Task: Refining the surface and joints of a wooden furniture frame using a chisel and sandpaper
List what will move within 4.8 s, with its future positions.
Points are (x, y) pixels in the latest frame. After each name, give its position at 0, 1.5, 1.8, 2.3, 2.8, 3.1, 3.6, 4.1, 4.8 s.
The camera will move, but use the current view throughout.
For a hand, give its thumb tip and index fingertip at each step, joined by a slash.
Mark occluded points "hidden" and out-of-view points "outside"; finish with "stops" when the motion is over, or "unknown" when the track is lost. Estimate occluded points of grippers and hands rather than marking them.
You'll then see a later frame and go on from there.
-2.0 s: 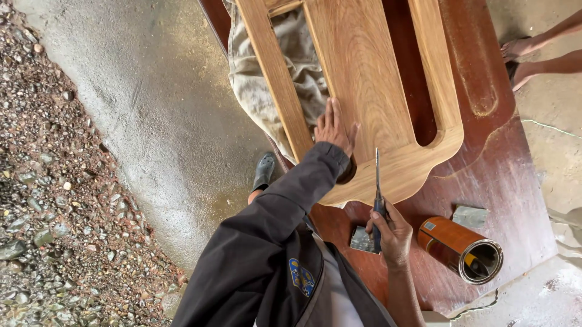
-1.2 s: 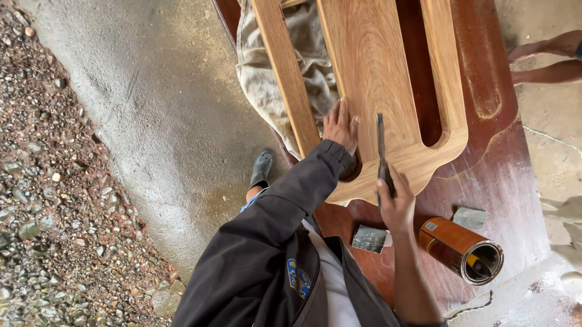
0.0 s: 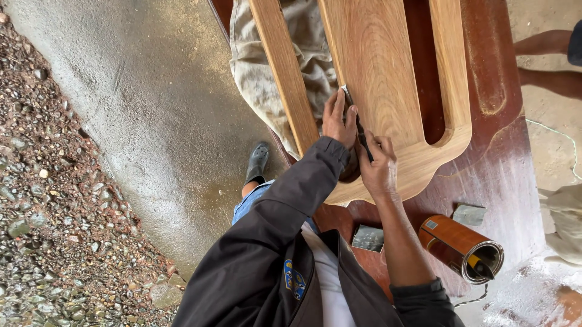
chisel with dark handle: (358, 128) (358, 135) (357, 129) (355, 122) (355, 128) (352, 119) (357, 132) (357, 129) (368, 139)
left hand: (351, 106)/(339, 87) (351, 112)/(339, 94) (351, 107)/(339, 88) (348, 101)/(336, 83) (350, 107)/(339, 88) (348, 98)/(336, 80) (355, 115)/(342, 96) (352, 111)/(339, 92) (362, 133)/(348, 113)
right hand: (362, 146)/(365, 128) (359, 152)/(364, 134) (359, 148)/(364, 130) (358, 142)/(361, 123) (357, 148)/(361, 130) (355, 139)/(359, 120) (358, 150)/(363, 134) (358, 147)/(362, 130) (368, 158)/(375, 143)

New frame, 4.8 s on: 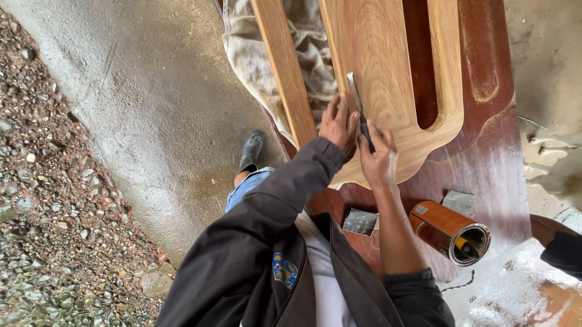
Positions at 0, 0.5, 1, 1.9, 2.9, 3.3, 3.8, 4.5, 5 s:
chisel with dark handle: (362, 117) (359, 133) (356, 122) (388, 153) (371, 185) (372, 184) (374, 180) (376, 180) (373, 167)
left hand: (355, 111)/(343, 91) (353, 111)/(341, 92) (352, 101)/(338, 83) (362, 157)/(353, 129) (369, 172)/(357, 150) (368, 171)/(357, 148) (369, 167)/(357, 146) (371, 167)/(358, 146) (368, 155)/(355, 133)
right hand: (361, 137)/(369, 120) (359, 150)/(366, 134) (358, 140)/(363, 123) (383, 173)/(393, 158) (372, 202)/(379, 189) (373, 201)/(379, 187) (376, 196)/(381, 181) (378, 195)/(383, 182) (378, 183)/(380, 169)

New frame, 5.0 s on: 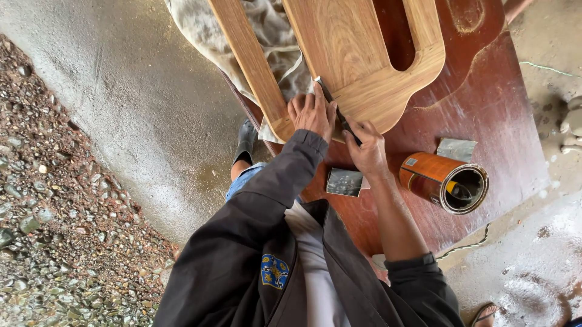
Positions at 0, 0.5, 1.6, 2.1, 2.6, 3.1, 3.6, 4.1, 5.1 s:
chisel with dark handle: (339, 114) (346, 131) (339, 109) (342, 130) (339, 119) (337, 121) (328, 93) (341, 134) (339, 122)
left hand: (333, 103)/(316, 80) (339, 116)/(322, 96) (334, 98)/(313, 77) (341, 117)/(322, 99) (336, 106)/(318, 89) (335, 106)/(318, 87) (328, 80)/(308, 59) (342, 122)/(321, 102) (338, 110)/(318, 89)
right hand: (346, 130)/(346, 114) (348, 147)/(350, 131) (343, 125)/(343, 110) (346, 148)/(348, 133) (341, 137)/(343, 122) (340, 138)/(343, 122) (333, 113)/(333, 95) (343, 151)/(344, 138) (343, 139)/(344, 123)

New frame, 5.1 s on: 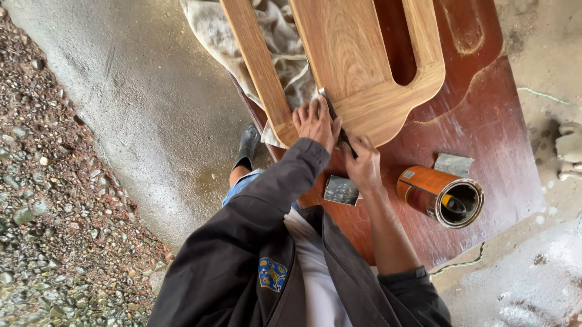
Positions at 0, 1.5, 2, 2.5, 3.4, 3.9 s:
chisel with dark handle: (340, 128) (347, 114) (344, 141) (344, 142) (342, 139) (341, 119)
left hand: (340, 117)/(322, 96) (339, 111)/(323, 91) (338, 124)/(325, 106) (337, 125)/(325, 106) (339, 122)/(324, 103) (335, 103)/(317, 86)
right hand: (343, 144)/(345, 129) (348, 131)/(353, 116) (344, 157)/(351, 147) (346, 158)/(349, 145) (341, 154)/(350, 140) (342, 135)/(348, 122)

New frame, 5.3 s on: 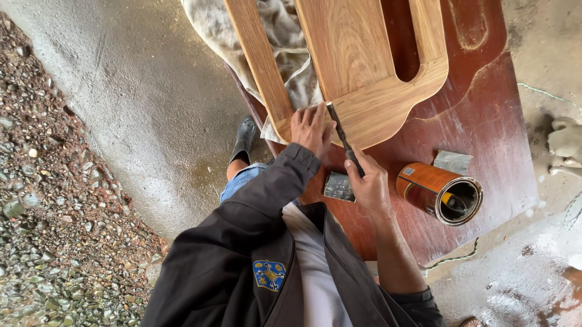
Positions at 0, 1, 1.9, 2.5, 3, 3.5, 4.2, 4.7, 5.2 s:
chisel with dark handle: (346, 144) (349, 137) (342, 122) (338, 108) (346, 130) (342, 120) (363, 117) (362, 148) (354, 156)
left hand: (334, 123)/(323, 103) (335, 123)/(327, 103) (337, 107)/(322, 91) (332, 91)/(317, 76) (341, 113)/(325, 95) (337, 103)/(320, 83) (336, 131)/(328, 108) (331, 130)/(326, 104) (325, 113)/(325, 105)
right hand: (348, 161)/(352, 143) (352, 151)/(355, 135) (344, 136)/(346, 120) (339, 121)/(340, 106) (348, 145)/(350, 130) (344, 131)/(344, 118) (365, 133)/(368, 117) (355, 160)/(368, 140) (346, 165)/(355, 153)

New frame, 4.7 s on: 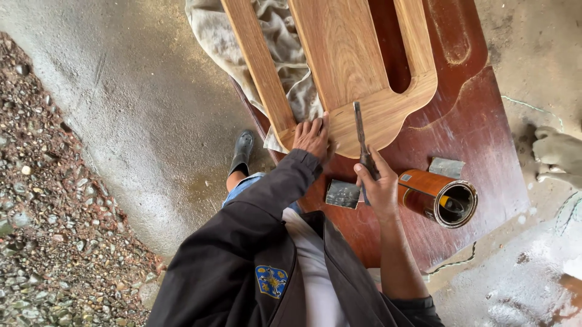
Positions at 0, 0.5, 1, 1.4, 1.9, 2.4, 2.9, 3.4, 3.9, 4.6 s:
chisel with dark handle: (364, 153) (356, 160) (358, 153) (361, 162) (354, 158) (360, 151) (337, 117) (306, 30) (310, 47) (316, 53)
left hand: (333, 137)/(328, 112) (326, 121)/(326, 114) (324, 113)/(329, 94) (318, 103)/(325, 90) (321, 94)/(328, 85) (321, 86)/(328, 77) (323, 90)/(341, 80) (338, 78)/(341, 72) (324, 78)/(330, 77) (327, 85)/(333, 84)
right hand: (358, 164)/(369, 145) (349, 169)/(357, 157) (353, 158)/(354, 151) (354, 167)/(357, 159) (346, 164)/(350, 156) (352, 158)/(355, 149) (336, 118)/(336, 111) (311, 25)/(313, 35) (319, 29)/(315, 37) (325, 31)/(322, 39)

